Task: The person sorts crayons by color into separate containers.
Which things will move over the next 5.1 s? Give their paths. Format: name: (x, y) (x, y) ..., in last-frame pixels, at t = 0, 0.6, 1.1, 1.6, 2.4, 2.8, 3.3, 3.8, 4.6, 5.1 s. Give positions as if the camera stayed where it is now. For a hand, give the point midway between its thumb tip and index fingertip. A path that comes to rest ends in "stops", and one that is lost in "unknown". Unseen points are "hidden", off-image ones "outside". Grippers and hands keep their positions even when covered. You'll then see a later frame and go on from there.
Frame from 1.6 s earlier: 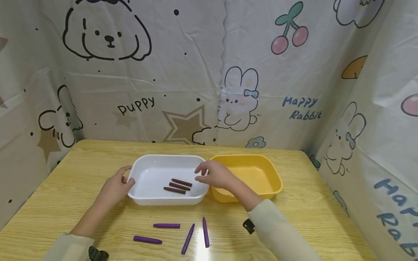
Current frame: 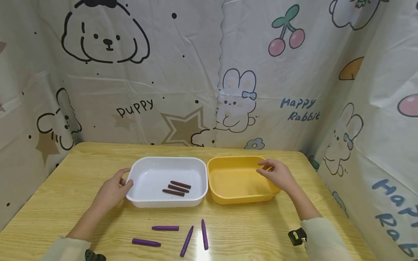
purple crayon: (146, 243) (146, 243) (146, 243) (146, 243) (146, 243) (148, 242) (147, 241) (150, 236) (160, 214) (169, 198)
left hand: (133, 173) (132, 172) (125, 176) (133, 190) (159, 239) (154, 242) (149, 242) (149, 237) (162, 214) (170, 198)
right hand: (257, 167) (271, 168) stops

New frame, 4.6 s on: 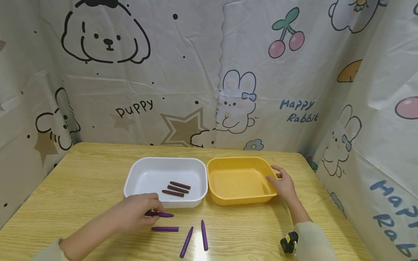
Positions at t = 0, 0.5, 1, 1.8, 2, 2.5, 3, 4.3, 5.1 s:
purple crayon: (160, 215) (169, 198) (184, 186) (197, 176) (199, 175) (206, 172) (215, 173) (232, 176) (231, 180)
left hand: (162, 215) (170, 198) (185, 188) (196, 178) (199, 176) (206, 174) (213, 174) (229, 177) (227, 181)

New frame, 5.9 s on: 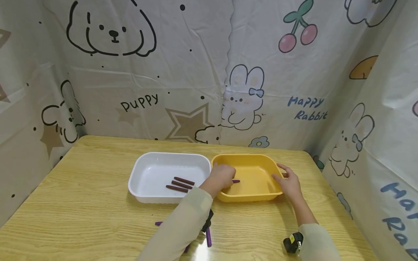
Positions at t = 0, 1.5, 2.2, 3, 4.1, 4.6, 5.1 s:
purple crayon: (159, 223) (159, 223) (159, 223) (173, 224) (175, 223) (186, 211) (205, 196)
left hand: (230, 180) (213, 185) (192, 203) (175, 221) (177, 221) (186, 210) (204, 196)

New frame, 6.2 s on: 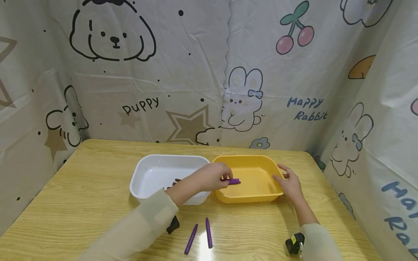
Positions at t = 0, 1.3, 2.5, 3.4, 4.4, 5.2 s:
purple crayon: (230, 180) (237, 182) (236, 187) (231, 187) stops
left hand: (229, 181) (235, 183) (232, 185) (230, 181) (217, 196) (199, 215)

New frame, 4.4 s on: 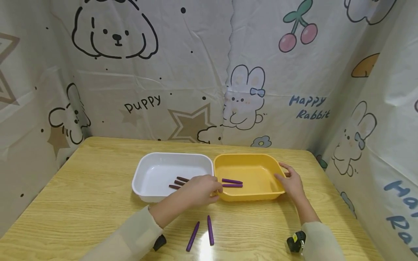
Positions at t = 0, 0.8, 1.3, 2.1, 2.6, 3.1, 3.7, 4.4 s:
purple crayon: (193, 236) (193, 236) (193, 236) (196, 228) (196, 222) (207, 200) (218, 179) (227, 171)
left hand: (219, 194) (201, 213) (195, 228) (191, 232) (193, 224) (204, 202) (214, 181) (224, 173)

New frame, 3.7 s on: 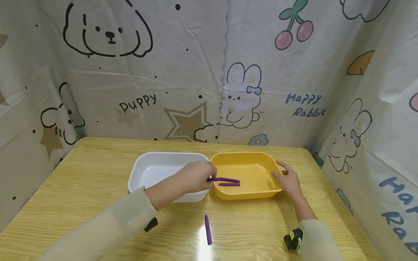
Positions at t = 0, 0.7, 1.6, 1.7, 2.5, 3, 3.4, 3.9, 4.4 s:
purple crayon: (215, 179) (224, 170) (232, 170) (232, 172) (232, 175) (231, 176) stops
left hand: (211, 181) (221, 172) (227, 172) (227, 172) (226, 173) (226, 174) (229, 174) (228, 178) (223, 194)

